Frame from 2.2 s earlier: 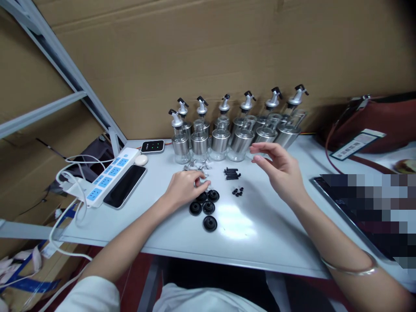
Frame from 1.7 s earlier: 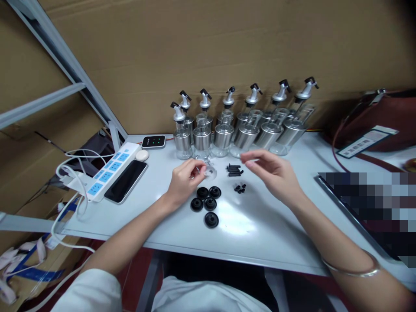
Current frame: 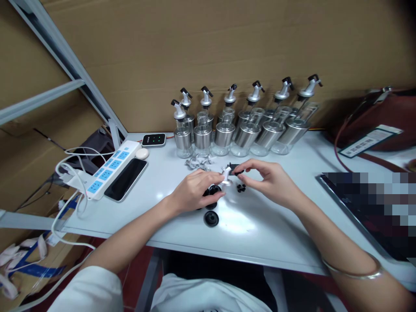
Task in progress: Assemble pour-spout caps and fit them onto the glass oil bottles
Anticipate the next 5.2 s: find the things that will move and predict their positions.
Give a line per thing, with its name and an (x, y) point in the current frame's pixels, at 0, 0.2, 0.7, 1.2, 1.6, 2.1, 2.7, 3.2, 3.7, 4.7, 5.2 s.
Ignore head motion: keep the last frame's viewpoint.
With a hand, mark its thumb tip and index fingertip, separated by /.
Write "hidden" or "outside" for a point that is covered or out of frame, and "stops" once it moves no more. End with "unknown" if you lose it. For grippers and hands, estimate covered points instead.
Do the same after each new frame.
silver pour spout: (226, 178) (227, 178) (230, 180) (232, 180) (233, 182) (234, 182) (241, 168) (230, 174) (232, 173) (222, 172) (223, 172)
black round stopper: (214, 191) (214, 191) (214, 191) (214, 191) (214, 191) (214, 191) (214, 191) (222, 177) stops
small black spout tip: (232, 172) (232, 166) (238, 171) (242, 171) (243, 173) (241, 175) hidden hidden hidden hidden hidden
left hand: (224, 194)/(225, 181) (225, 196)/(227, 182) (227, 199)/(231, 183) (226, 199)/(231, 182) (228, 201)/(232, 184) (226, 200)/(231, 177) (217, 187)/(214, 188) (213, 178)/(217, 180) (216, 181)/(219, 168) (225, 187)/(219, 170) (223, 187)/(222, 174)
right hand: (238, 176)/(235, 175) (240, 170)/(236, 165) (238, 174)/(238, 172) (243, 166)/(231, 164) (241, 171)/(230, 176) (232, 180)/(225, 180) (241, 164)/(235, 166) (234, 168)/(227, 172) (233, 172)/(227, 175) (226, 185)/(223, 173) (226, 188)/(225, 174)

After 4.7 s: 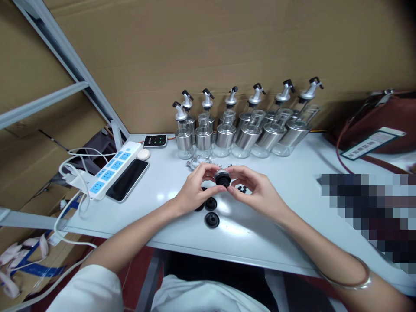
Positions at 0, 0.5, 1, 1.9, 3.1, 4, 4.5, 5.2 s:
silver pour spout: (223, 173) (224, 174) (225, 175) (225, 175) (216, 181) (218, 181) stops
black round stopper: (223, 179) (225, 181) (225, 182) (225, 181) (213, 187) stops
small black spout tip: hidden hidden hidden hidden (213, 168) (221, 170) stops
left hand: (226, 189)/(221, 172) (224, 188)/(223, 175) (224, 188)/(222, 180) (224, 189)/(226, 175) (217, 191)/(221, 179) (218, 191)/(223, 168) (217, 192)/(224, 164) (218, 193)/(222, 161)
right hand: (227, 187)/(224, 174) (227, 189)/(226, 176) (228, 190)/(226, 180) (228, 188)/(228, 180) (243, 175)/(240, 178) (243, 175)/(241, 179) (244, 177)/(241, 180) (231, 179)/(237, 179)

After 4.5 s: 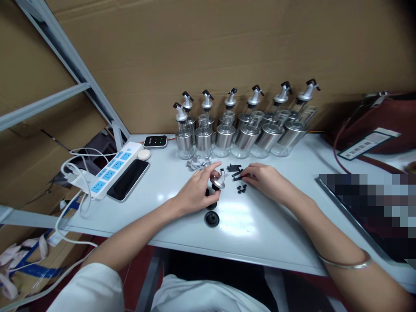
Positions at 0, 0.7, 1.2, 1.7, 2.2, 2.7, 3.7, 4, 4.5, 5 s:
silver pour spout: (219, 181) (220, 181) (219, 181) (219, 188) (220, 191) (224, 186) (280, 152) (295, 152) (278, 165) (270, 174)
black round stopper: (215, 186) (216, 188) (214, 187) (212, 193) (212, 194) (214, 190) (265, 155) (264, 162) (262, 176) hidden
glass oil bottle with steel sleeve: (203, 140) (203, 140) (203, 140) (203, 140) (203, 140) (203, 140) (236, 164) (248, 195) (250, 193) (252, 196)
black plastic lever: (238, 178) (229, 172) (228, 174) (227, 181) (226, 185) (233, 180) (300, 146) (315, 142) (298, 149) (277, 160)
left hand: (217, 191)/(223, 163) (218, 192)/(222, 160) (216, 190)/(227, 167) (216, 198)/(225, 176) (218, 200)/(226, 178) (220, 198)/(231, 171) (242, 142)/(241, 131) (263, 188)/(261, 161) (263, 193)/(273, 152) (263, 193)/(264, 178)
right hand: (244, 176)/(241, 180) (230, 178)/(237, 178) (225, 184)/(233, 184) (229, 186)/(220, 185) (227, 190)/(221, 188) (232, 182)/(226, 182) (292, 151)/(280, 146) (304, 154)/(314, 141) (281, 169)/(300, 148) (272, 174)/(281, 158)

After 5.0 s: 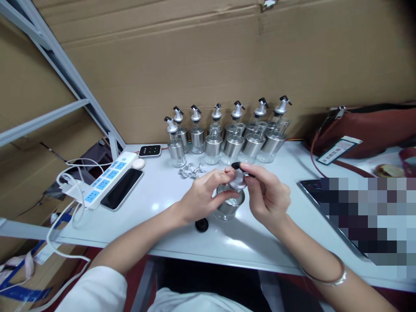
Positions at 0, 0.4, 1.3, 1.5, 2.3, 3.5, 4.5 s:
silver pour spout: (238, 179) (231, 166) (192, 125) stops
silver pour spout: hidden hidden hidden hidden (213, 186) (216, 187) (220, 180)
black round stopper: (193, 200) (193, 200) (193, 200) (193, 200) hidden hidden (199, 191)
glass oil bottle with steel sleeve: (229, 199) (228, 195) (195, 146) stops
black plastic lever: (239, 167) (237, 157) (190, 117) stops
left hand: (238, 197)/(238, 183) (230, 178)/(225, 171) (193, 139)/(191, 126) (195, 155)/(191, 150) (204, 187)/(208, 189) (208, 189)/(214, 191) (201, 195)/(200, 193)
right hand: (246, 179)/(245, 165) (264, 182)/(273, 157) (252, 166)/(250, 156) (253, 166)/(249, 156) (228, 190)/(223, 194) (225, 184)/(221, 180) (227, 178)/(223, 177)

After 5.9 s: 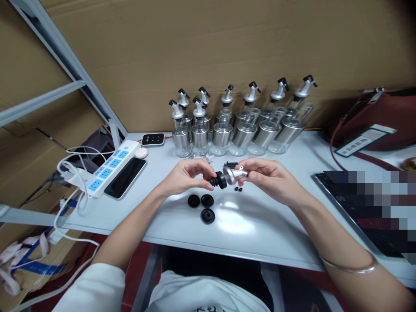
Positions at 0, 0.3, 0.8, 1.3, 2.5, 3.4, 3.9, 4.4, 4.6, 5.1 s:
silver pour spout: (234, 175) (233, 177) (226, 168) (223, 168) (223, 171) (210, 173) (216, 180) (217, 181) (218, 184) (220, 183)
black round stopper: (219, 180) (221, 180) (219, 170) (220, 172) (223, 177) (202, 175) (208, 182) (211, 184) (213, 186) (217, 191)
black plastic lever: hidden hidden hidden hidden hidden (236, 174) (228, 177) (229, 185) (229, 184) (223, 173)
left hand: (215, 190)/(213, 178) (216, 192)/(214, 179) (216, 179)/(216, 169) (222, 181)/(217, 170) (220, 186)/(217, 178) (220, 174)/(218, 168) (225, 183)/(225, 171) (227, 183)/(231, 173) (229, 183)/(230, 177) (225, 176)/(217, 172)
right hand: (246, 175)/(237, 172) (243, 178)/(232, 175) (232, 172)/(225, 165) (227, 176)/(226, 171) (226, 184)/(230, 178) (236, 168)/(236, 169) (227, 180)/(231, 179) (225, 179)/(230, 180) (225, 178)/(229, 179) (225, 180)/(219, 170)

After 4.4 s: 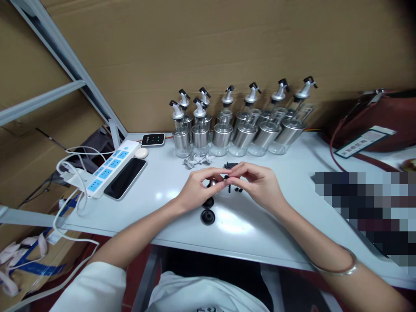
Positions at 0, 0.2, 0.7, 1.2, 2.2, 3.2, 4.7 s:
silver pour spout: (217, 182) (218, 184) (221, 184) (217, 177) (221, 179) (259, 148) (275, 197)
black round stopper: (211, 185) (213, 186) (218, 191) (217, 185) (220, 188) (250, 155) hidden
glass oil bottle with steel sleeve: (222, 136) (222, 136) (222, 136) (222, 136) (222, 136) (225, 132) (252, 220)
black plastic lever: (229, 185) (230, 185) (224, 174) (218, 167) (223, 165) (269, 144) (275, 182)
left hand: (228, 183)/(231, 174) (229, 184)/(231, 178) (226, 177)/(218, 173) (222, 170)/(211, 169) (225, 173)/(217, 159) (236, 129)/(234, 110) (270, 212)/(267, 202)
right hand: (226, 180)/(230, 181) (225, 179)/(230, 179) (226, 180)/(220, 171) (219, 187)/(215, 172) (235, 174)/(228, 175) (255, 155)/(274, 133) (279, 208)/(290, 185)

